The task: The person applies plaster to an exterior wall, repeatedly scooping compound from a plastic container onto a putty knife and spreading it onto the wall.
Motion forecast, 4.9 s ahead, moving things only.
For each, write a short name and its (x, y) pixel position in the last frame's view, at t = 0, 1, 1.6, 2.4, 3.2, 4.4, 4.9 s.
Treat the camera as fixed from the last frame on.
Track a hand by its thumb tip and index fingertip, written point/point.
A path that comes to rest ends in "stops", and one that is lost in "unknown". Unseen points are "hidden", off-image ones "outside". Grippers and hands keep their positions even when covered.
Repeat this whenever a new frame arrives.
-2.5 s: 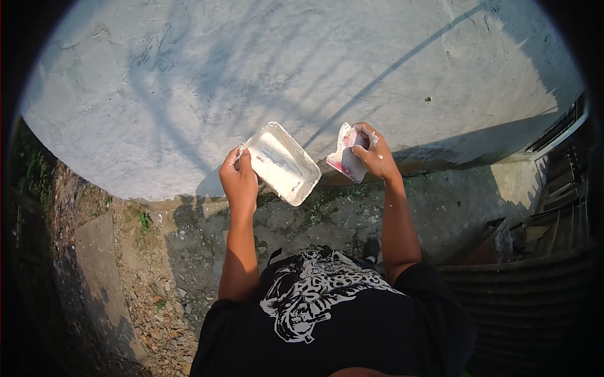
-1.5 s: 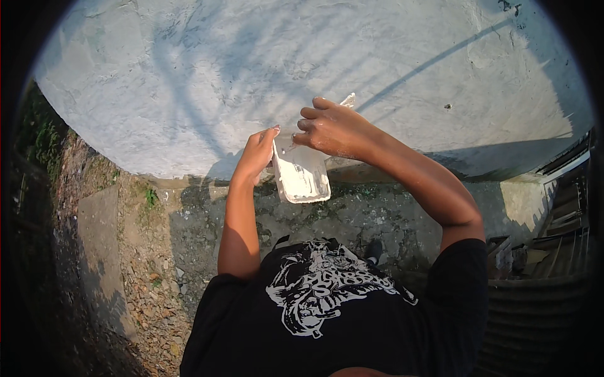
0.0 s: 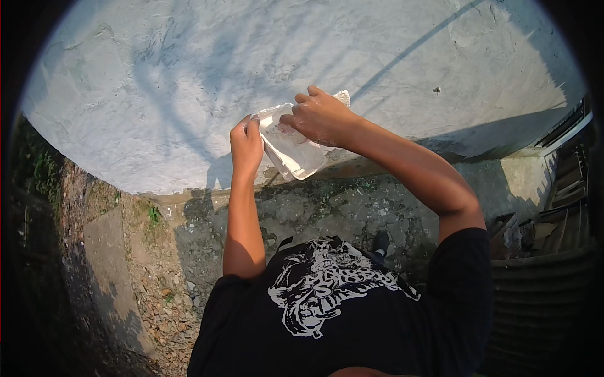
clear plastic container of white plaster: (288, 144) (282, 135) (277, 131) (281, 138) (288, 136) (264, 128) (271, 138)
plaster-covered pink putty scraper: (321, 123) (324, 142) (315, 161) (313, 164) (313, 159) (321, 156) (309, 148)
left hand: (256, 119)/(266, 122) (246, 123)/(255, 117) (243, 131)/(246, 126) (257, 131)/(255, 130) (265, 135)/(268, 128) (240, 133)/(232, 113) (269, 140)/(252, 119)
right hand: (302, 132)/(291, 122) (314, 147)/(305, 134) (314, 143)/(316, 140) (306, 146)/(308, 147) (305, 139)/(305, 144) (324, 142)/(321, 145) (314, 134)/(309, 141)

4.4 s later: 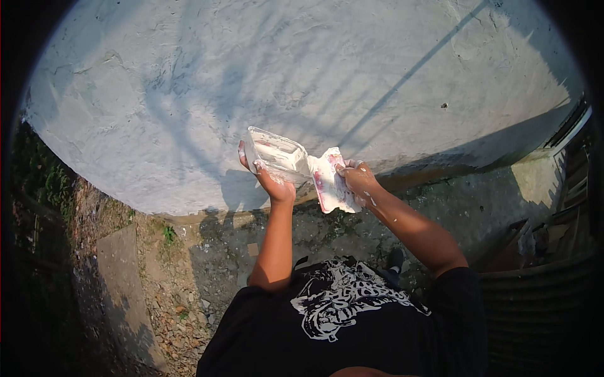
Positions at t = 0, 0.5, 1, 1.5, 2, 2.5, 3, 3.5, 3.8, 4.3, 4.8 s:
clear plastic container of white plaster: (277, 157) (285, 167) (267, 176) (303, 194) (302, 211) (275, 214) (290, 220) (273, 219) stops
plaster-covered pink putty scraper: (334, 181) (322, 174) (350, 157) (359, 202) (349, 200) (327, 185) (365, 180) (323, 190) (356, 184) (359, 184) (310, 192)
left hand: (254, 163)/(246, 142) (283, 170)/(265, 148) (232, 179)/(250, 161) (275, 181)/(295, 175) (281, 198)/(297, 194) (256, 202)/(268, 200) (271, 207)/(283, 205) (257, 208)/(268, 205) (254, 210)/(266, 207) stops
right hand: (336, 167)/(333, 169) (326, 161)/(322, 167) (358, 153)/(352, 146) (364, 202)/(366, 196) (348, 203)/(352, 207) (319, 190)/(325, 186) (360, 188)/(364, 185) (323, 198)/(327, 191) (345, 188)/(351, 185) (353, 192)/(356, 185) (314, 203)/(314, 192)

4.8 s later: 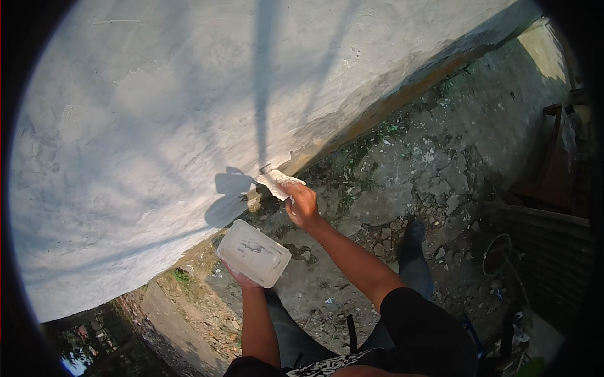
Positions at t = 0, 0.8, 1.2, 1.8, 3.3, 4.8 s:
clear plastic container of white plaster: (254, 254) (279, 251) (304, 240) (280, 253) (290, 252) (244, 271)
plaster-covered pink putty scraper: (279, 184) (319, 172) (390, 106) (324, 161) (385, 119) (309, 153)
left hand: (222, 257)/(238, 237) (244, 256)/(263, 230) (264, 241)/(286, 216) (243, 258)/(262, 229) (254, 250)/(276, 227) (207, 272)/(227, 249)
right hand: (294, 197)/(285, 182) (329, 184)/(325, 169) (387, 117)/(388, 108) (330, 167)/(328, 157) (381, 128)/(381, 128) (297, 170)/(303, 155)

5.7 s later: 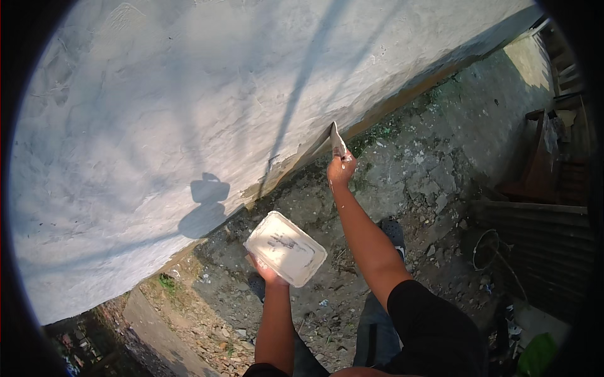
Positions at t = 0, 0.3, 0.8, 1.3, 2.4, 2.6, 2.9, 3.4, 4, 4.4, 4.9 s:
clear plastic container of white plaster: (286, 249) (256, 261) (250, 267) (250, 264) (246, 267) (221, 271) (204, 287) (215, 288) (147, 300) (76, 336) (78, 353)
plaster-covered pink putty scraper: (338, 141) (287, 178) (282, 177) (298, 160) (295, 186) (286, 161) (270, 193) (263, 180) (192, 304) hidden outside
left hand: (248, 245)/(266, 228) (219, 263)/(235, 245) (216, 265)/(237, 243) (218, 260)/(240, 237) (209, 263)/(229, 242) (189, 269)/(206, 246) (176, 288)/(188, 263) (181, 291)/(195, 265) (103, 303)/(103, 265) unknown
right hand: (338, 152)/(337, 149) (294, 191)/(292, 175) (279, 189)/(285, 175) (300, 167)/(304, 154) (293, 188)/(292, 179) (277, 176)/(283, 164) (275, 203)/(274, 187) (267, 196)/(265, 179) (225, 347)/(232, 269) unknown

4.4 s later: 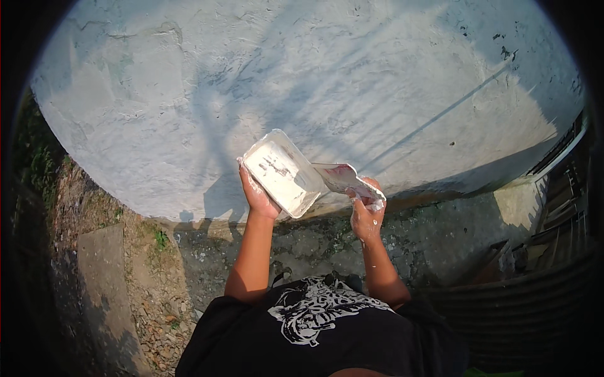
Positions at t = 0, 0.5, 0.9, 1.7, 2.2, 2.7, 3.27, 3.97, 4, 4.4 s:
clear plastic container of white plaster: (282, 173) (281, 176) (280, 174) (288, 172) (292, 170) (297, 170) (297, 180) (309, 183) stops
plaster-covered pink putty scraper: (346, 183) (331, 185) (363, 185) (367, 186) (379, 179) (382, 177) (368, 168) (352, 172) stops
left hand: (239, 162)/(266, 146) (235, 166)/(264, 147) (233, 162)/(262, 144) (233, 169)/(260, 146) (233, 168)/(261, 142) (235, 166)/(264, 138) (241, 170)/(272, 146) (257, 163)/(294, 139) (259, 162)/(295, 139) (263, 161)/(298, 139)
right hand: (352, 193)/(358, 181) (337, 203)/(335, 189) (368, 178)/(374, 174) (385, 178)/(383, 175) (407, 162)/(391, 159) (415, 148)/(391, 153) (378, 139)/(369, 145) (353, 157)/(350, 154) (352, 157)/(349, 154) (351, 164)/(350, 158)

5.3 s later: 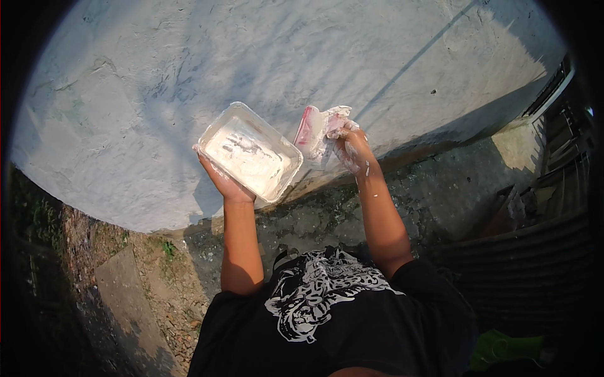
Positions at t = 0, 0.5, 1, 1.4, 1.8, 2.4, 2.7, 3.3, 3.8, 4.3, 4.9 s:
clear plastic container of white plaster: (250, 153) (254, 150) (261, 159) (273, 167) (267, 165) (256, 155) (254, 156) (236, 157) (237, 168) (238, 187) (257, 209)
plaster-covered pink putty scraper: (321, 130) (326, 124) (309, 135) (301, 128) (289, 140) (298, 160) (296, 164) (283, 181) (280, 186) (317, 168) (306, 219)
left hand: (197, 152)/(222, 126) (206, 151)/(229, 127) (222, 138)/(252, 127) (238, 135)/(269, 134) (231, 137)/(264, 133) (217, 138)/(248, 126) (212, 147)/(236, 129) (194, 178)/(198, 141) (228, 191)/(216, 153) (205, 196)/(210, 174) (230, 200)/(245, 191)
right hand: (331, 132)/(326, 122) (337, 131)/(343, 117) (326, 138)/(322, 114) (286, 136)/(270, 125) (281, 143)/(270, 135) (290, 171)/(277, 145) (287, 162)/(276, 145) (277, 158)/(272, 150) (265, 166)/(256, 166) (326, 157)/(317, 156) (310, 217)/(311, 213)

